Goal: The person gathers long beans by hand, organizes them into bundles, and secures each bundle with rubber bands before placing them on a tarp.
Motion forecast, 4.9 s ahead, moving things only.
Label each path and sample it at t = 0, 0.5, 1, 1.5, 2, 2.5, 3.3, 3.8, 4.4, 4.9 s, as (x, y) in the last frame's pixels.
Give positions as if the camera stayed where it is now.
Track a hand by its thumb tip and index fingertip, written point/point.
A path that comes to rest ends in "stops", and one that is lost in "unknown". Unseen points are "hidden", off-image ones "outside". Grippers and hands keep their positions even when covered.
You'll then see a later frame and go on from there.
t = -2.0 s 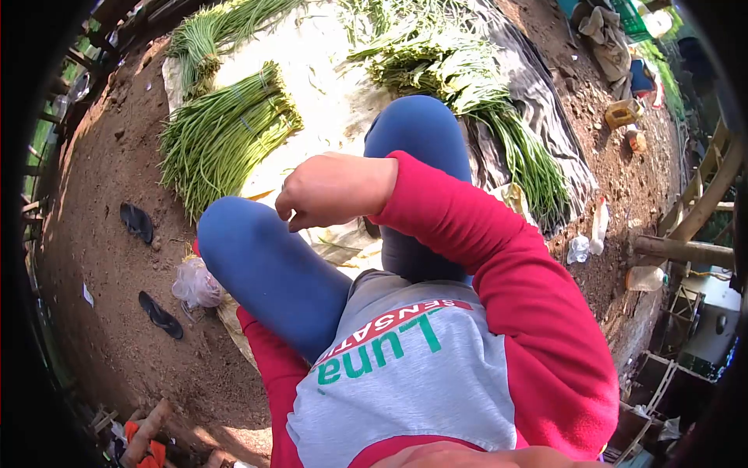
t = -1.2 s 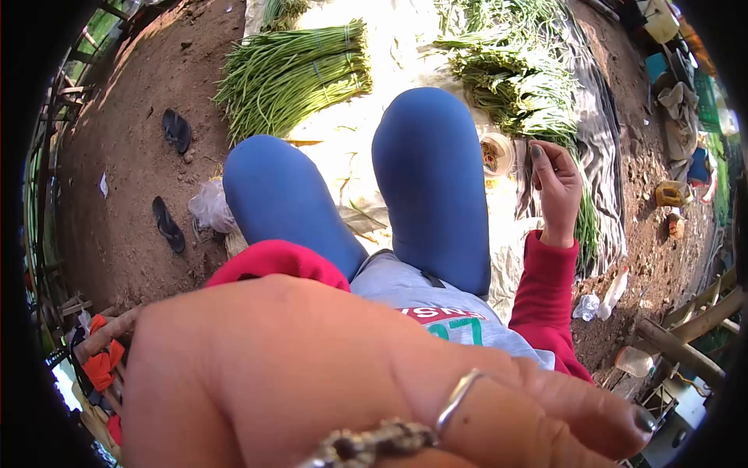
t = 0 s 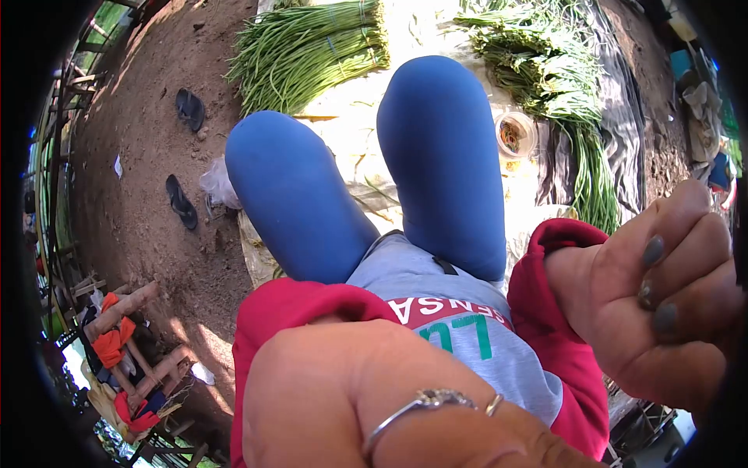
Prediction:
bundle of long green beans: hidden hidden hidden hidden hidden hidden (546, 35) outside (574, 31) (403, 152)
left hand: outside outside/(512, 448) outside/(516, 462) unknown
right hand: (666, 361)/(661, 291) (653, 342)/(646, 276) (667, 338)/(665, 264) (683, 380)/(697, 313) (623, 128)/(629, 100) (562, 64)/(559, 36) (549, 31)/(550, 17) unknown

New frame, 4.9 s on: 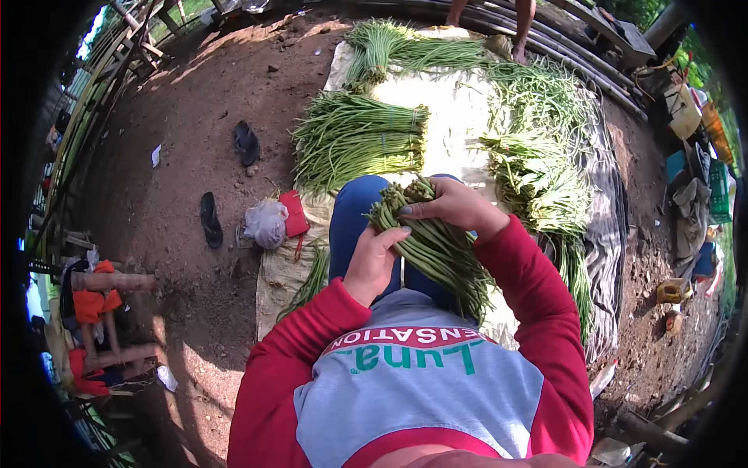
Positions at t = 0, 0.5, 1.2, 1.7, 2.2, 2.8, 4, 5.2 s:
bundle of long green beans: (432, 243) (392, 270) (403, 238) (408, 242) (404, 255) (368, 275) (364, 258) (340, 112)
small bundle of long green beans: hidden hidden hidden (549, 135) (620, 123) (438, 217) (345, 224) hidden
left hand: (407, 232)/(404, 206) (352, 240)/(337, 225) (341, 222)/(323, 223) (343, 224)/(327, 220) (349, 230)/(335, 223) (329, 231)/(322, 204) (363, 282)/(342, 232) (329, 157)/(273, 49)
right hand: (407, 215)/(406, 208) (359, 208)/(352, 186) (504, 142)/(496, 130) (543, 132)/(551, 126) (605, 103)/(617, 79) (320, 215)/(333, 199) (338, 235)/(346, 212) (453, 84)/(370, 56)

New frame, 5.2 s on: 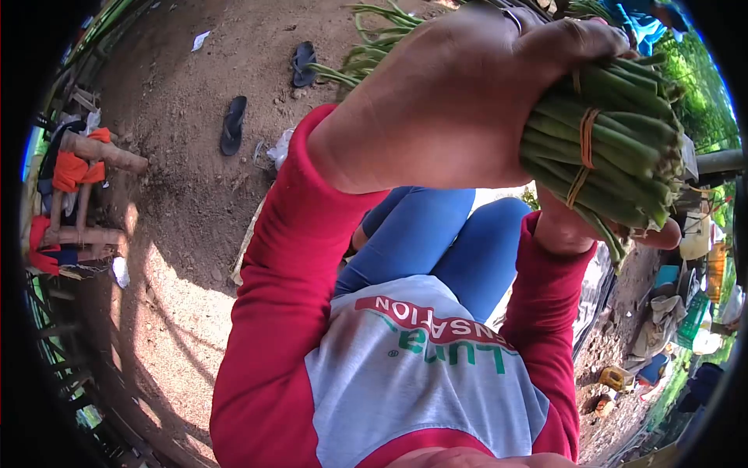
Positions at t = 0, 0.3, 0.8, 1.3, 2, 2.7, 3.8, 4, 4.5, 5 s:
bundle of long green beans: (573, 135) (407, 201) (415, 186) (408, 175) (432, 179) (429, 181) (434, 181) (427, 179) (366, 178) (392, 177)
rubber band: hidden hidden hidden hidden hidden hidden (558, 242) (559, 195) (484, 206) (410, 217)
left hand: (553, 166)/(595, 61) (457, 213)/(488, 188) (427, 202)/(449, 156) (396, 196)/(410, 131) (419, 195)/(440, 138) (417, 195)/(442, 141) (428, 202)/(449, 142) (424, 202)/(440, 140) (410, 207)/(426, 155) (401, 198)/(409, 138)
right hand: (641, 177)/(606, 111) (514, 208)/(488, 192) (475, 181)/(481, 147) (499, 268)/(501, 273) (522, 271)/(520, 271) (502, 267)/(499, 269) (553, 250)/(563, 236) (558, 212)/(576, 173) (423, 213)/(421, 111) (423, 241)/(419, 232)

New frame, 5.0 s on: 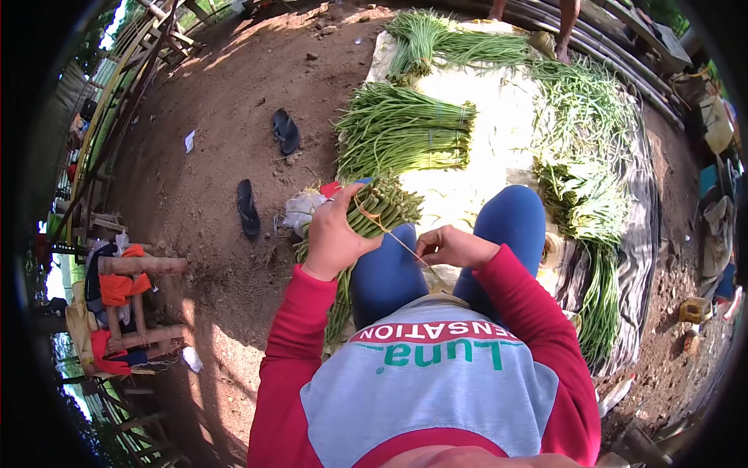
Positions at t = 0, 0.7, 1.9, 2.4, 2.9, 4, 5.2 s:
bundle of long green beans: (362, 222) (392, 201) (389, 223) (465, 197) (567, 154) (520, 136) (367, 216)
rubber band: (403, 246) (461, 220) hidden hidden hidden hidden hidden
left hand: (380, 236)/(362, 183) (428, 193)/(420, 174) (406, 245)/(376, 187) (478, 190)/(444, 108) (426, 107)/outside (485, 146)/(487, 102) (372, 240)/(372, 185)
right hand: (422, 263)/(417, 256) (503, 224)/(485, 232) (407, 205)/(402, 197) (451, 227)/(447, 91) (576, 173)/(557, 89) (561, 104)/(496, 86) (524, 249)/(527, 244)

